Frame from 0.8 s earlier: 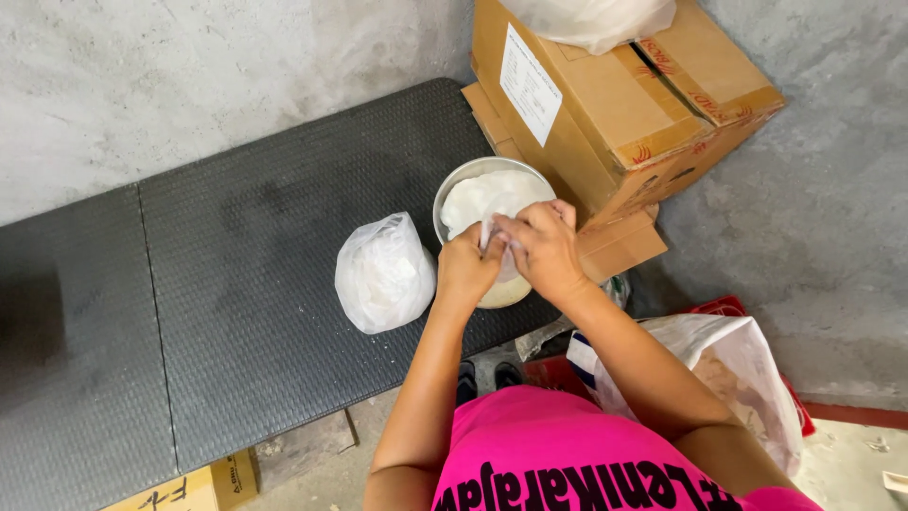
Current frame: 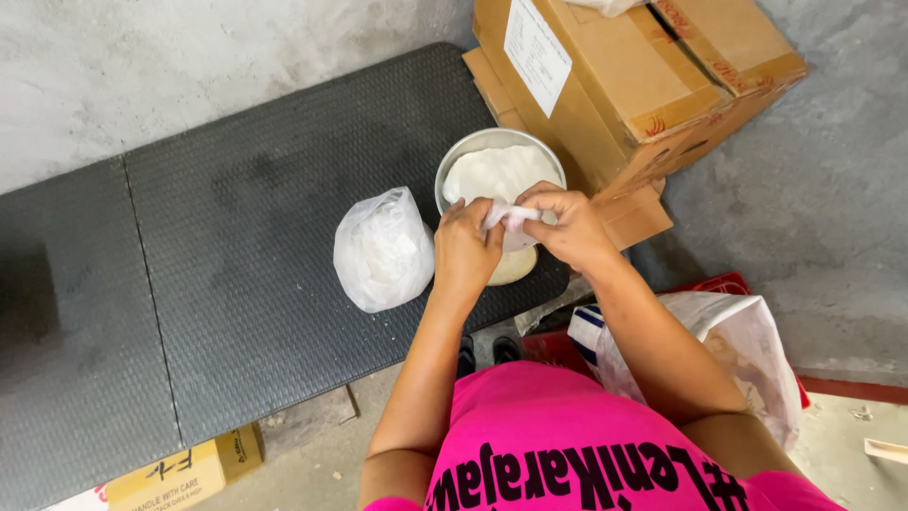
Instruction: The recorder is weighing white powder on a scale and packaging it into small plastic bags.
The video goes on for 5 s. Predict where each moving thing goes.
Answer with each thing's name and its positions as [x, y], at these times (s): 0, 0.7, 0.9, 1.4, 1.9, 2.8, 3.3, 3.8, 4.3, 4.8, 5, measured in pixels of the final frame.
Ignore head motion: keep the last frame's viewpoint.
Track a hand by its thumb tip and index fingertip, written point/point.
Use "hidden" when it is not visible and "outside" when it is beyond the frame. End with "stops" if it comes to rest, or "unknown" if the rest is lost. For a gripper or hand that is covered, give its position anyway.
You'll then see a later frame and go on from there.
left hand: [500, 220]/[494, 207] [514, 226]/[504, 209] [517, 233]/[509, 209] [523, 234]/[512, 202] [452, 182]/[445, 171] [510, 239]/[502, 169] [507, 220]/[502, 174] [490, 206]/[496, 179] [477, 216]/[469, 167] [483, 196]/[472, 189] [474, 177]/[462, 179]
right hand: [520, 227]/[514, 221] [532, 226]/[526, 221] [533, 227]/[537, 211] [530, 230]/[530, 209] [568, 218]/[566, 208] [525, 225]/[512, 166] [521, 214]/[511, 179] [517, 212]/[506, 183] [530, 216]/[533, 167] [537, 242]/[543, 232] [543, 242]/[544, 233]

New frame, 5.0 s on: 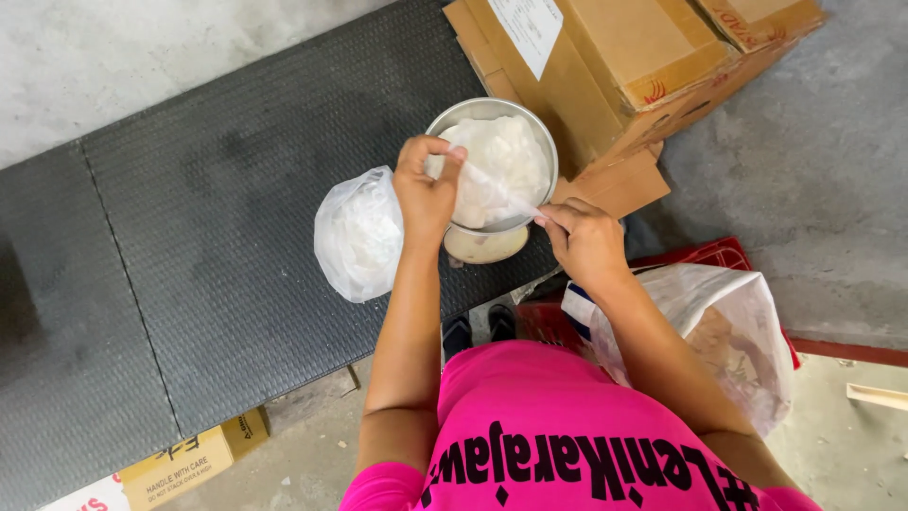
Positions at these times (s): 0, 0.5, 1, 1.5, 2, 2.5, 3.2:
small plastic bag of white powder: [495, 168] [492, 160] [493, 154] [479, 154] [477, 155] [482, 156] [468, 161]
left hand: [462, 152]/[449, 155] [472, 165]/[464, 168] [506, 185]/[499, 152] [479, 174]/[474, 176] [485, 188]/[477, 175] [500, 189]/[496, 184] [435, 145]/[431, 146]
right hand: [538, 220]/[539, 210] [533, 186]/[525, 188] [493, 188]/[489, 182] [489, 185]/[506, 176] [500, 185]/[494, 177] [513, 197]/[520, 187] [520, 195]/[516, 188]

